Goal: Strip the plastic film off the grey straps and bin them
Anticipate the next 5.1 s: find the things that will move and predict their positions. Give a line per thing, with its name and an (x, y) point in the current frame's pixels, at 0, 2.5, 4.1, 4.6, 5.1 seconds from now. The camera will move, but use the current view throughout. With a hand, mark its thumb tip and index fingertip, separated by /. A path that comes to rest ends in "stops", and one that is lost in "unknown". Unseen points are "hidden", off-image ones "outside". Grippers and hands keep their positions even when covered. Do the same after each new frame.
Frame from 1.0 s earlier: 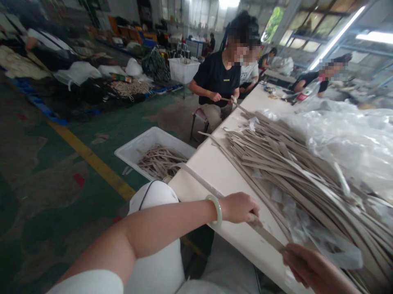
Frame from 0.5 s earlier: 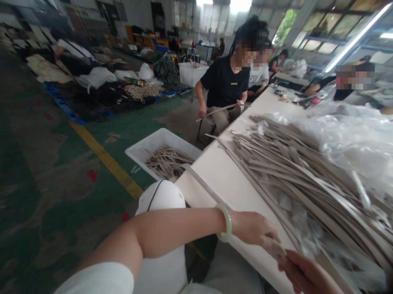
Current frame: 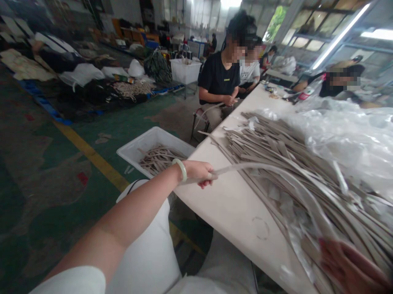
clear plastic film sleeve: hidden (331, 238) hidden (210, 177) (215, 183)
left hand: (219, 182)/(211, 186) (196, 161)/(198, 162) unknown
right hand: (319, 243)/(308, 242) (288, 224)/(288, 223) (269, 205)/(277, 195) (284, 175)/(281, 170) unknown

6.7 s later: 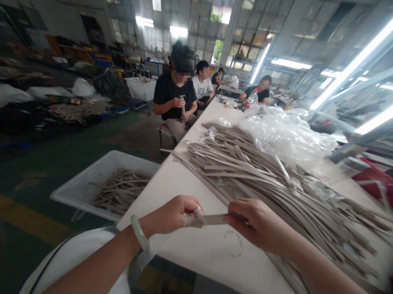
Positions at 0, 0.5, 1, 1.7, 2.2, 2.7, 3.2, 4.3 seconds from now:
grey strap: (273, 226) (263, 228) (245, 240) (236, 229) (233, 237) (218, 194) (174, 198) (185, 180)
clear plastic film sleeve: (147, 252) (143, 253) (148, 258) (147, 269) (157, 273) (157, 276) (171, 177) (188, 175)
left hand: (206, 228)/(202, 226) (199, 236)/(198, 235) (206, 245)/(206, 248) (205, 247)/(202, 250) (211, 247)/(208, 251) (179, 243)/(192, 250) (181, 171)/(180, 180) unknown
right hand: (225, 218)/(236, 226) (230, 224)/(239, 234) (227, 233)/(234, 240) (243, 229)/(252, 234) (222, 235)/(231, 245) (263, 178)/(268, 191) (170, 233)/(170, 247) (180, 201)/(182, 214)

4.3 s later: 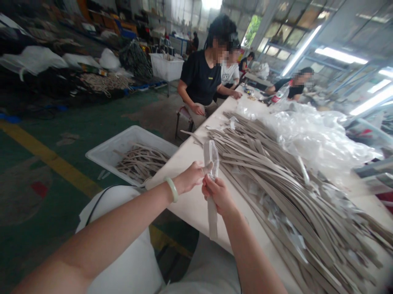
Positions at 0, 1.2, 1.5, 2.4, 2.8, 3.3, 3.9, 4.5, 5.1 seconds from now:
grey strap: (210, 159) (215, 160) (236, 158) (248, 184) (233, 159) (163, 166) hidden hidden hidden
clear plastic film sleeve: (214, 155) (218, 156) (241, 154) (246, 185) (211, 162) (137, 149) hidden hidden hidden
right hand: (205, 176)/(203, 187) (204, 180)/(204, 193) (225, 166)/(221, 178) (266, 159)/(265, 169) (242, 157)/(238, 164) (197, 186)/(202, 198) (241, 197)/(241, 196) (257, 207)/(250, 206) (281, 263)/(288, 287)

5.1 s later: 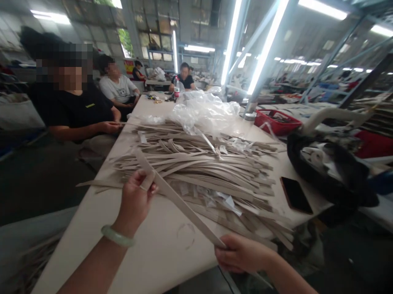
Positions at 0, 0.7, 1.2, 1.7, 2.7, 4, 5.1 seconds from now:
grey strap: (183, 207) (240, 195) (187, 214) (181, 193) (142, 233) (183, 211) (169, 223)
clear plastic film sleeve: hidden (208, 209) (156, 224) (138, 234) (148, 221) (141, 223) (134, 239)
left hand: (156, 172)/(149, 174) (209, 222)/(200, 225) (141, 231)/(133, 239) outside (115, 242)/(116, 244) (134, 253)/(130, 253) outside
right hand: (214, 254)/(228, 268) (231, 190)/(225, 195) (166, 233)/(169, 231) (162, 192)/(166, 198) (115, 263)/(119, 272) (148, 236)/(141, 235) (159, 226)/(132, 237)

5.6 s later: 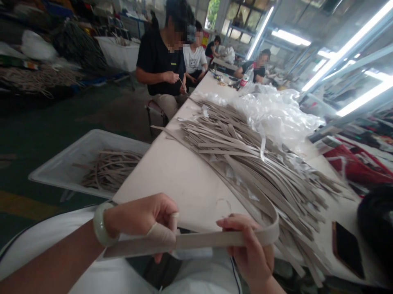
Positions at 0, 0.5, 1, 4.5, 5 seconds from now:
grey strap: (252, 237) (230, 206) (251, 208) (100, 181) (99, 161)
clear plastic film sleeve: (187, 253) (157, 234) (166, 231) (61, 172) (63, 155)
left hand: (177, 247)/(174, 244) (192, 223)/(189, 223) (192, 226)/(192, 224) (34, 128)/(56, 136) (19, 130)/(28, 135)
right hand: (243, 223)/(218, 220) (232, 197)/(213, 193) (246, 193)/(226, 202) (159, 140)/(155, 157) (151, 164)/(162, 165)

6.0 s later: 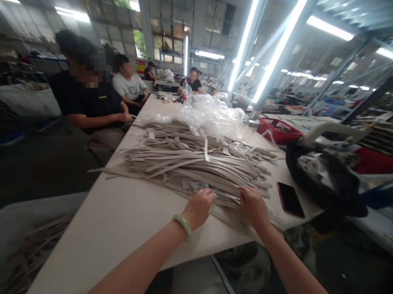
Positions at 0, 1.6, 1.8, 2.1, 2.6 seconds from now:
grey strap: hidden (190, 176) (184, 177) (172, 182) (162, 188)
clear plastic film sleeve: (222, 196) hidden (42, 277) (99, 285) (115, 274)
right hand: (243, 194)/(238, 188) (157, 195)/(164, 196) (157, 192)/(164, 194) (149, 206)/(158, 205) (131, 220)/(143, 223)

